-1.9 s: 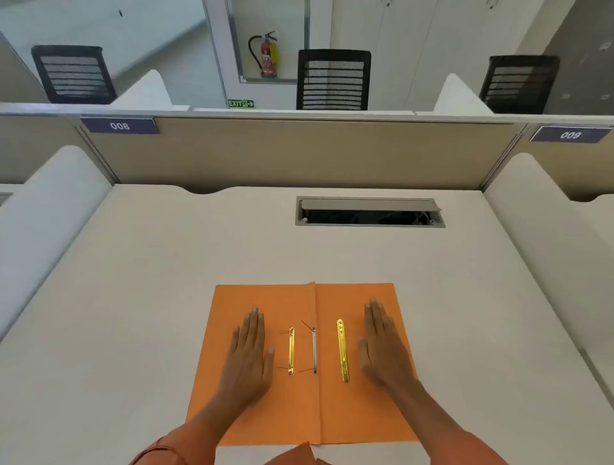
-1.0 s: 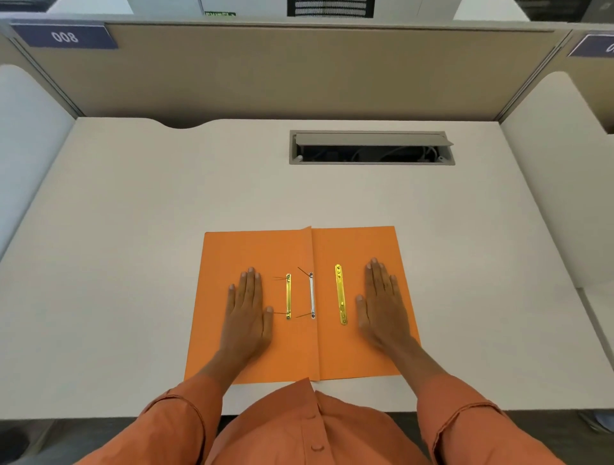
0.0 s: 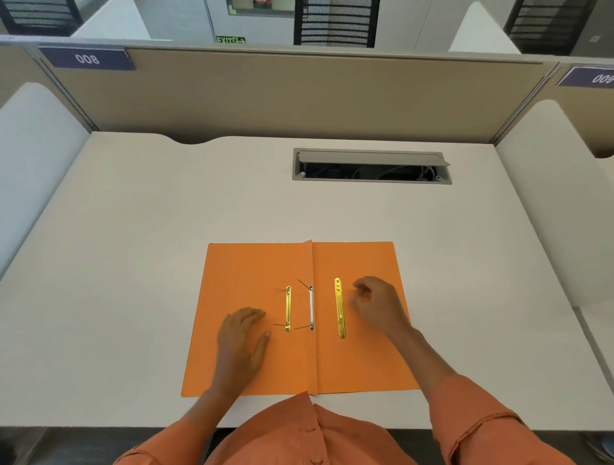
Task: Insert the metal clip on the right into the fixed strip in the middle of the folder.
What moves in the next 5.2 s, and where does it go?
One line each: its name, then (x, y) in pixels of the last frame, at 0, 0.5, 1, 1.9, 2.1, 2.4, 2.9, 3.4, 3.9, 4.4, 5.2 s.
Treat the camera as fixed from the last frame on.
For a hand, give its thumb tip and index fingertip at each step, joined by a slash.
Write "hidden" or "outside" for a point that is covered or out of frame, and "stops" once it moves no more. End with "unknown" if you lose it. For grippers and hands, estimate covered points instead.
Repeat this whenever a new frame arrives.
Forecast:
long gold metal clip strip: (340, 308) (339, 308) (340, 308) (330, 303) (317, 301) (307, 304) stops
left hand: (267, 333)/(262, 317) (295, 343)/(294, 332) (295, 337)/(295, 326) (298, 333)/(299, 329) (301, 330)/(302, 326) (299, 330)/(303, 325) (300, 333)/(304, 327) (299, 330)/(302, 326) (294, 291)/(295, 279) (297, 297)/(303, 291) (296, 295)/(301, 284)
right hand: (353, 299)/(354, 287) (333, 308)/(337, 279) (333, 311)/(339, 282) (327, 297)/(330, 272) (315, 294)/(320, 268) (303, 296)/(307, 271) (304, 300)/(307, 275) stops

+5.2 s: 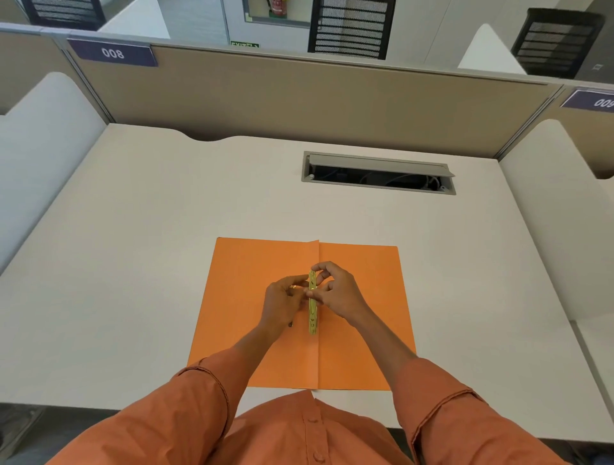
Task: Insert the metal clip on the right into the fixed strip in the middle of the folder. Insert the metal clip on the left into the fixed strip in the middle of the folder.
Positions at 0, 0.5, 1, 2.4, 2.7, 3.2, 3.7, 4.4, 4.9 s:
left hand: (301, 291)/(306, 281) (299, 323)/(306, 310) (310, 331)/(316, 317) (311, 335)/(316, 319) (312, 336)/(317, 321) (312, 337)/(317, 321) (311, 337)/(317, 320) (294, 322)/(317, 310) (291, 321)/(317, 309)
right hand: (309, 293)/(314, 274) (308, 299)/(312, 278) (310, 299)/(314, 275) (327, 280)/(323, 284) (324, 278)/(319, 280) (319, 280)/(316, 278) (317, 285)/(321, 275) (319, 287)/(325, 285) (318, 327)/(323, 326)

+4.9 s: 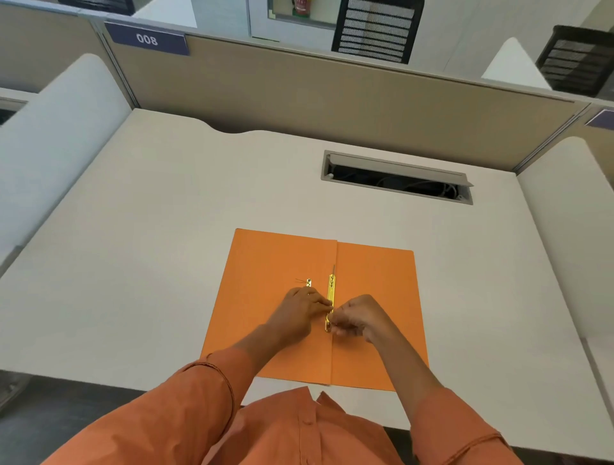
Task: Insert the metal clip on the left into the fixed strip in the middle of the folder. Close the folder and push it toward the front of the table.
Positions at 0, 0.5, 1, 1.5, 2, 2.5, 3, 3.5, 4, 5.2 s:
orange file folder: (321, 306) (321, 306) (321, 306) (321, 306) (321, 306) (321, 306) (321, 306) (323, 309) (327, 307) (383, 311)
left hand: (306, 316)/(331, 307) (306, 313)/(331, 305) (309, 314)/(332, 307) (311, 313)/(331, 308) (314, 312)/(332, 307) (313, 316)/(331, 306) (262, 314)/(239, 297) (240, 300)/(207, 295) (224, 279)/(229, 289) (326, 298)/(326, 299)
right hand: (332, 324)/(336, 324) (336, 327)/(331, 330) (330, 333)/(329, 340) (327, 333)/(324, 339) (333, 344)/(329, 346) (332, 351)/(328, 343) (333, 349)/(343, 330) (327, 356)/(332, 331) (327, 356)/(332, 331) (457, 318)/(417, 328)

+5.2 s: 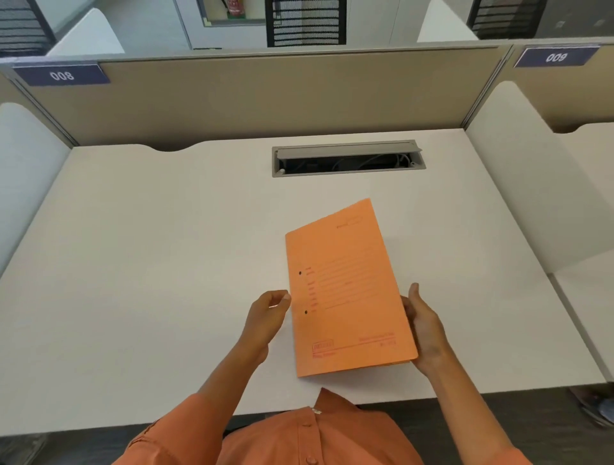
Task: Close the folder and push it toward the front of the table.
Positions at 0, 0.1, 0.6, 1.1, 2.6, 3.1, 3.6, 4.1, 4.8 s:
orange file folder: (345, 292) (348, 293) (343, 298) (343, 298) (217, 178) (224, 181) (223, 179) stops
left hand: (287, 293)/(289, 294) (287, 298)/(285, 298) (296, 303)/(287, 302) (303, 305)/(296, 302) (172, 192)/(163, 182) (199, 196)/(183, 186) (206, 201)/(187, 189) (205, 199)/(187, 188) (203, 196)/(180, 181)
right hand: (412, 283)/(378, 301) (414, 284)/(384, 302) (388, 319)/(396, 305) (384, 325)/(394, 305) (262, 200)/(249, 184) (266, 201)/(253, 189) (260, 204)/(257, 194) (254, 203)/(263, 186) (251, 197)/(263, 181)

